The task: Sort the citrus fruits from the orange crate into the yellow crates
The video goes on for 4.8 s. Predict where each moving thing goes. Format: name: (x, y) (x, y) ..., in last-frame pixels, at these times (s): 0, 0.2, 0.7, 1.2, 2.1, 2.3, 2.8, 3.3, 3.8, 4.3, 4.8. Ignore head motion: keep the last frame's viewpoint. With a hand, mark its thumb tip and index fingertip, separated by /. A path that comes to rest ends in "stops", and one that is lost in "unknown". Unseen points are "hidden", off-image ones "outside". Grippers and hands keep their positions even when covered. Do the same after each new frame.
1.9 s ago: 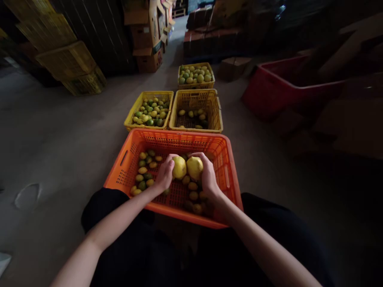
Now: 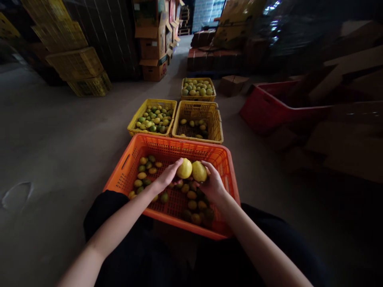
yellow lemon: (199, 171) (197, 172) (202, 162) (203, 160) (194, 164) (195, 163) (194, 165) (193, 166) (190, 166) (189, 164) (187, 165)
yellow lemon: (184, 168) (181, 169) (177, 158) (183, 161) (179, 162) (179, 161) (178, 162) (177, 163) (174, 163) (173, 162) (171, 162)
left hand: (182, 158)/(189, 172) (179, 158)/(184, 162) (182, 159)/(182, 158) (186, 163)/(185, 162) (175, 154)/(181, 155) (174, 153)/(182, 153) (171, 153)/(181, 154) (170, 153)/(181, 156) (168, 155)/(175, 157) stops
right hand: (200, 161)/(195, 166) (199, 162)/(196, 164) (205, 158)/(204, 158) (206, 157)/(204, 156) (197, 161)/(195, 161) (199, 161)/(196, 161) (199, 163)/(198, 163) (199, 165)/(196, 162) (197, 168)/(196, 163) (195, 171)/(195, 162) (195, 173)/(195, 164)

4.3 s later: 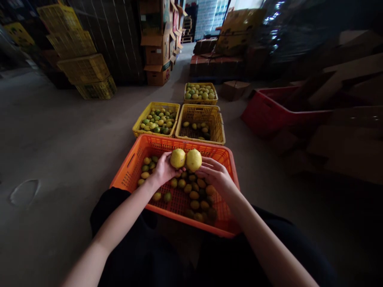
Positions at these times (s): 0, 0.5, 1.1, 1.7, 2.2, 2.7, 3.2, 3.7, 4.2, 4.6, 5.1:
yellow lemon: (193, 160) (192, 161) (196, 160) (196, 160) (196, 162) (204, 170) (209, 171) (208, 172) (207, 170) (205, 170) (197, 171)
yellow lemon: (178, 159) (176, 159) (180, 159) (181, 158) (182, 161) (176, 160) (175, 165) (175, 166) (176, 167) (175, 166) (183, 173)
left hand: (172, 153)/(181, 154) (171, 154)/(178, 154) (174, 156)/(181, 155) (177, 155)/(182, 152) (185, 159)/(184, 156) (173, 151)/(184, 156) (172, 156)/(176, 151) (171, 159)/(175, 153) (173, 159)/(177, 153) (171, 159)/(176, 154) (176, 161)/(188, 157)
right hand: (200, 167)/(199, 158) (199, 169)/(199, 160) (201, 168)/(204, 159) (200, 167)/(200, 156) (197, 166)/(197, 157) (203, 160)/(201, 163) (212, 159)/(204, 159) (211, 164)/(204, 158) (210, 162)/(205, 157) (209, 162)/(202, 157) (180, 178)/(183, 163)

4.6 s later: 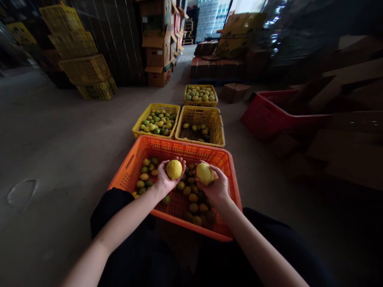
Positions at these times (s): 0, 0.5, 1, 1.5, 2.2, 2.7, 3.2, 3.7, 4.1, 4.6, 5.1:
yellow lemon: (204, 173) (196, 175) (189, 176) (177, 168) (179, 169) (176, 170) (177, 167) (177, 166) (176, 167) (177, 167) (181, 172)
yellow lemon: (174, 169) (182, 176) (205, 172) (214, 173) (213, 173) (214, 175) (209, 172) (207, 174) (208, 175) (207, 175) (199, 169)
left hand: (171, 162)/(176, 156) (175, 164)/(187, 159) (185, 167)/(192, 162) (175, 160)/(181, 153) (175, 161)/(181, 154) (175, 161)/(179, 156) (172, 162)/(177, 158) (174, 161)/(179, 158) (173, 159)/(179, 153) (174, 160)/(180, 153) (177, 164)/(184, 158)
right hand: (209, 166)/(202, 160) (179, 181)/(182, 166) (207, 167)/(203, 160) (218, 163)/(214, 158) (218, 164)/(213, 157) (218, 165)/(214, 161) (212, 167)/(210, 163) (209, 167)/(205, 165) (209, 168)/(205, 164) (208, 168)/(204, 164) (196, 168)/(198, 163)

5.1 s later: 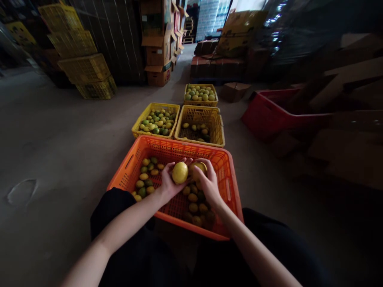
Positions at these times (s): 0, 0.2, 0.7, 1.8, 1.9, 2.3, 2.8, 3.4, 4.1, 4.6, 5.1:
yellow lemon: (180, 172) (178, 174) (187, 172) (212, 168) (211, 168) (210, 168) (200, 164) (182, 167) (170, 164) (171, 163) (172, 165)
yellow lemon: (198, 170) (190, 174) hidden (168, 162) (169, 162) (169, 163) (176, 167) (188, 176) (201, 164) (200, 166) (206, 171)
left hand: (175, 164)/(183, 158) (176, 166)/(185, 161) (179, 165)/(185, 158) (165, 155)/(169, 148) (165, 156)/(169, 149) (165, 156)/(169, 150) (172, 159)/(178, 157) (175, 160)/(187, 165) (166, 154)/(171, 154) (169, 154)/(175, 149) (172, 157)/(178, 152)
right hand: (195, 169)/(196, 163) (180, 177)/(184, 169) (183, 179)/(191, 166) (216, 160)/(208, 157) (216, 160)/(207, 157) (215, 159)/(207, 156) (204, 160)/(200, 158) (182, 176)/(186, 161) (193, 164)/(198, 157) (201, 159)/(199, 161) (209, 159)/(204, 159)

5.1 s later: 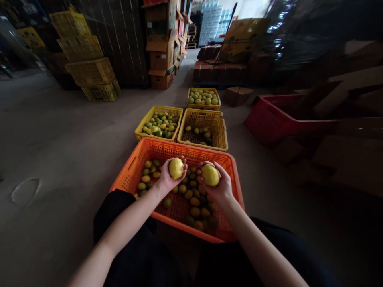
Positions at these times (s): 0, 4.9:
left hand: (176, 160)/(182, 155) (168, 188)/(171, 191)
right hand: (213, 163)/(208, 163) (212, 175)/(212, 168)

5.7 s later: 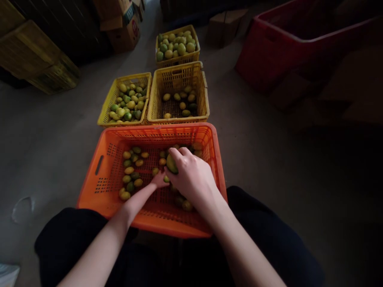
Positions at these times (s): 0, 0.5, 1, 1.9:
green citrus fruit: (172, 163) (158, 177) (143, 187) (140, 179)
pale yellow lemon: hidden (140, 170) (118, 173) (126, 174)
right hand: (168, 165)/(170, 156) (147, 184)/(152, 175) (142, 176)/(137, 175) (145, 180)/(137, 185)

